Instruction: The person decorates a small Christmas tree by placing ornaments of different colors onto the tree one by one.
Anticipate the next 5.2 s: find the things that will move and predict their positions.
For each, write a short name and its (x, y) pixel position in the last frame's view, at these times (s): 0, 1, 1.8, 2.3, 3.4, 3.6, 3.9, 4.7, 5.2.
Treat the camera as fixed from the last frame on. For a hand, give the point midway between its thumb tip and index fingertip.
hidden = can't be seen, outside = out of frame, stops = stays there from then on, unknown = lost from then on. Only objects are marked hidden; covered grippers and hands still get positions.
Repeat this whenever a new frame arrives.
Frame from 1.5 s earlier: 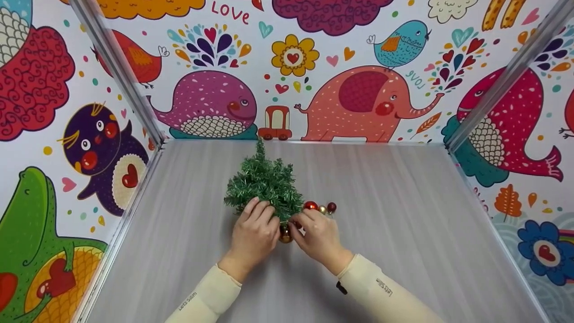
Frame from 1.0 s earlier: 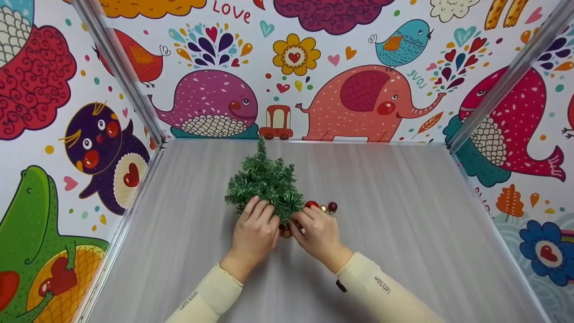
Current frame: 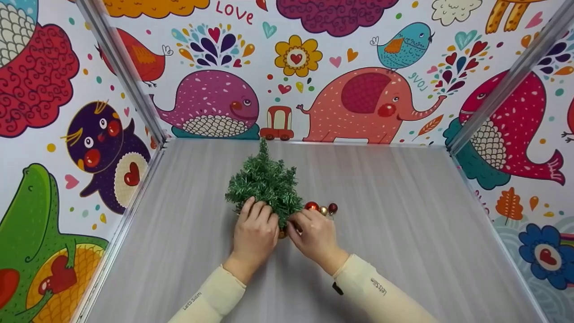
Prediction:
left hand: (273, 222) (271, 226) (272, 223) (265, 221) (265, 222) (264, 221) (265, 222) (265, 223) (259, 222)
right hand: (289, 224) (289, 227) (303, 227) (319, 227) (341, 219) (340, 217) (336, 213) stops

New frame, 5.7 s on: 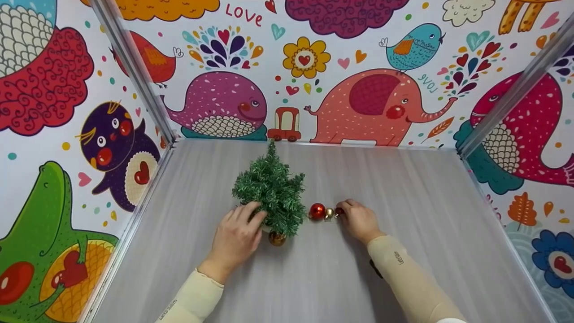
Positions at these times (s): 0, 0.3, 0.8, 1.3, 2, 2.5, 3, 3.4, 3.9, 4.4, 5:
small dark red ball ornament: (339, 211) (339, 211) (339, 211) (341, 211) (342, 205) (325, 208) (314, 210) (310, 212) (303, 216) (299, 221) (304, 220)
left hand: (262, 222) (260, 222) (258, 221) (259, 221) (258, 221) (259, 220) (260, 219) (265, 220) (285, 227) (291, 226) (283, 221)
right hand: (339, 215) (340, 215) (340, 215) (342, 215) (341, 210) (324, 213) (313, 215) (310, 217) (303, 222) stops

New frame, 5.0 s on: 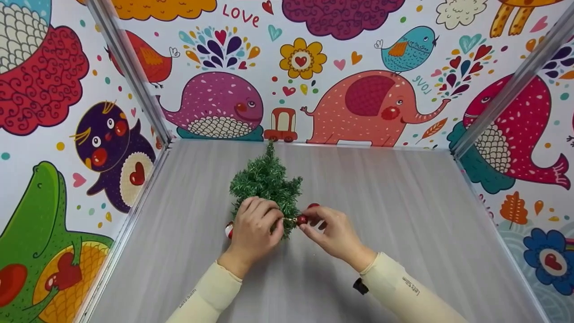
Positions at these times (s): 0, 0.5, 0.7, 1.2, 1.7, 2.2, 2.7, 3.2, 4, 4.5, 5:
small dark red ball ornament: (301, 220) (299, 223) (293, 234) (293, 230) (298, 224) (299, 220) (299, 224) stops
right hand: (300, 225) (298, 226) (296, 226) (292, 227) (299, 216) (296, 209) (297, 216) (297, 213) (297, 212) (297, 214) (303, 213)

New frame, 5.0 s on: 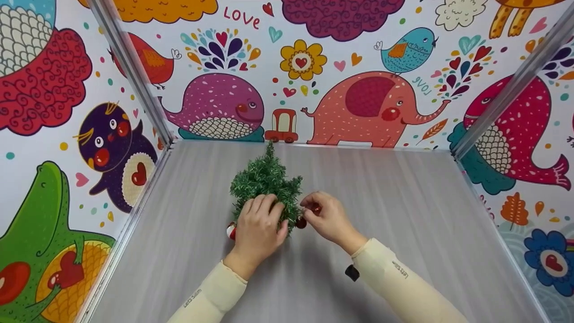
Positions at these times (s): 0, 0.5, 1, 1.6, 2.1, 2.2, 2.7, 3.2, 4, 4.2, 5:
small dark red ball ornament: (301, 223) (300, 224) (267, 241) stops
left hand: (283, 217) (285, 219) (286, 221) (286, 221) (285, 222) (285, 222) (283, 223) (280, 224) (270, 229) (268, 229) (256, 228)
right hand: (303, 212) (302, 212) (314, 213) (331, 213) (328, 217) stops

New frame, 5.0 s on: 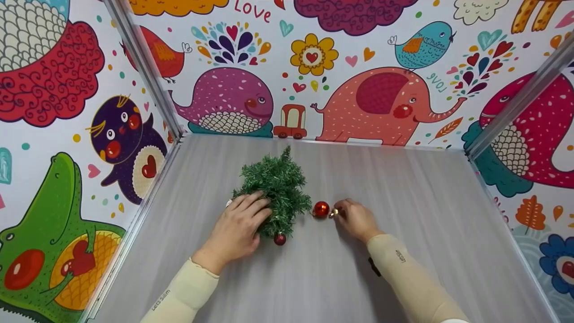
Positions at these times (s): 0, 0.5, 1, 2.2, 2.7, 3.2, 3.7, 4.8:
small gold ball ornament: (335, 212) (335, 212) (335, 212) (337, 207) (325, 210) (317, 212) (315, 215) (310, 220)
left hand: (263, 224) (258, 220) (258, 220) (258, 221) (257, 221) (258, 223) (269, 221) (296, 220)
right hand: (336, 216) (336, 216) (336, 216) (338, 212) (325, 214) (316, 218) (314, 220) (309, 226)

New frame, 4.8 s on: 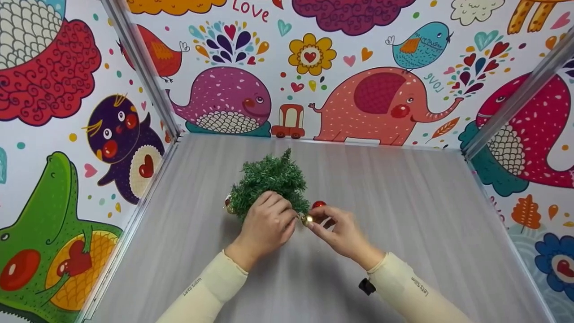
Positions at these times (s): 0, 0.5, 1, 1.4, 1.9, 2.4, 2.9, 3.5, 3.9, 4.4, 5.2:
left hand: (294, 220) (298, 218) (299, 216) (298, 214) (299, 209) (297, 206) (295, 206) (296, 212) (297, 212) (285, 216) (265, 207)
right hand: (307, 226) (305, 226) (303, 221) (308, 219) (310, 211) (309, 208) (307, 208) (307, 213) (309, 212) (316, 213) (330, 217)

